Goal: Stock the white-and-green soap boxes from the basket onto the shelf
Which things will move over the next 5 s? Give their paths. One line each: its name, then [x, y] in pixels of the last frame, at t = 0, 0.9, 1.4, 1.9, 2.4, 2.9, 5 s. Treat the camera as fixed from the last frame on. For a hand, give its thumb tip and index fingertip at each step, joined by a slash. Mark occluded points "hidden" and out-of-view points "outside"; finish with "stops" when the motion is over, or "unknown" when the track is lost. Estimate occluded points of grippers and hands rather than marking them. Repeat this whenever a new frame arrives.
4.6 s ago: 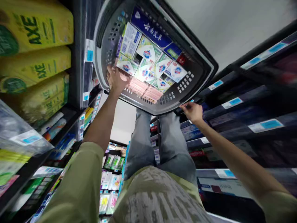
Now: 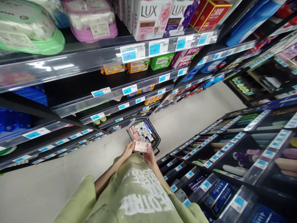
pink wrapped soap bar: [141, 147] [141, 146] [142, 146] [148, 149] [146, 146] [145, 146] [129, 148]
left hand: [136, 142]/[137, 144] [137, 143]/[137, 143] [139, 150]/[138, 145] [140, 154]/[147, 153] [140, 153]/[144, 142] [138, 153]/[142, 142] [144, 152]/[140, 140]
right hand: [147, 145]/[148, 145] [147, 145]/[148, 144] [149, 143]/[146, 144] [155, 145]/[148, 142] [154, 145]/[150, 142] [153, 146]/[149, 142] [132, 162]/[128, 156]

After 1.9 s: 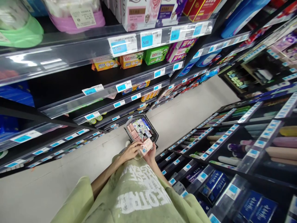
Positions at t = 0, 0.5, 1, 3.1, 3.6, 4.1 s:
pink wrapped soap bar: [146, 146] [144, 144] [143, 143] [126, 147] [135, 147] [89, 118]
left hand: [138, 151]/[144, 150] [138, 151]/[141, 139] [136, 150]/[140, 139] [141, 150]/[137, 138] [134, 157]/[134, 143] [94, 121]/[82, 107]
right hand: [153, 141]/[146, 140] [152, 142]/[148, 139] [150, 142]/[146, 139] [130, 160]/[125, 154] [130, 152]/[132, 148] [129, 154]/[125, 153]

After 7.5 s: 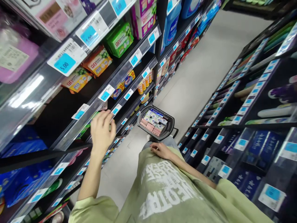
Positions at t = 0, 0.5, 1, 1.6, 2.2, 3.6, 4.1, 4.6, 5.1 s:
pink wrapped soap bar: hidden hidden hidden hidden [151, 126] hidden hidden [194, 130] [210, 138]
left hand: [114, 123]/[115, 111] [150, 146]/[152, 144] [150, 133]/[149, 131] [157, 127]/[148, 123] [157, 127]/[149, 123] unknown
right hand: [152, 148]/[150, 149] [168, 143]/[166, 142] [169, 148]/[170, 149] [170, 143]/[173, 143] [170, 142]/[172, 142] unknown

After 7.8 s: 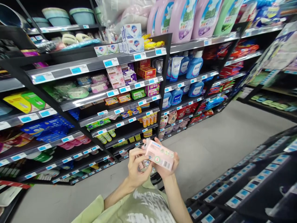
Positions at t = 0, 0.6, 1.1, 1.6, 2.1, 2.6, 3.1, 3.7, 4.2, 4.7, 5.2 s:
pink wrapped soap bar: [159, 155] [156, 155] [149, 156] [140, 150] [140, 150] [140, 150] [140, 150] [140, 151] [134, 160] [148, 161] [146, 161]
left hand: [150, 160]/[148, 157] [146, 160]/[149, 158] [148, 163]/[148, 152] [137, 153]/[137, 148] [137, 154]/[137, 149] [137, 154]/[138, 150] [137, 156]/[136, 150] [134, 152]/[135, 142] unknown
right hand: [175, 150]/[153, 137] [170, 151]/[150, 139] [159, 155]/[147, 139] [148, 147]/[147, 143] [148, 147]/[147, 144] [148, 147]/[147, 144] [146, 149]/[148, 142] [140, 155]/[142, 147] [135, 175]/[124, 178] [141, 178]/[135, 178] [140, 173]/[136, 174]

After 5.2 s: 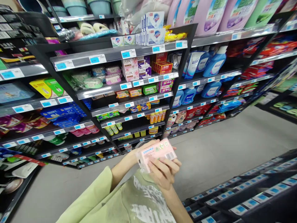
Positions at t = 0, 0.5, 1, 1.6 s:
pink wrapped soap bar: [157, 155] [166, 147] [162, 143] [161, 146]
left hand: [160, 139]/[170, 151] [157, 135]/[163, 138] [157, 140]/[157, 139] [159, 154]/[156, 142]
right hand: [150, 166]/[146, 166] [161, 145]/[171, 145] [169, 141]/[167, 139] [162, 144]/[167, 142]

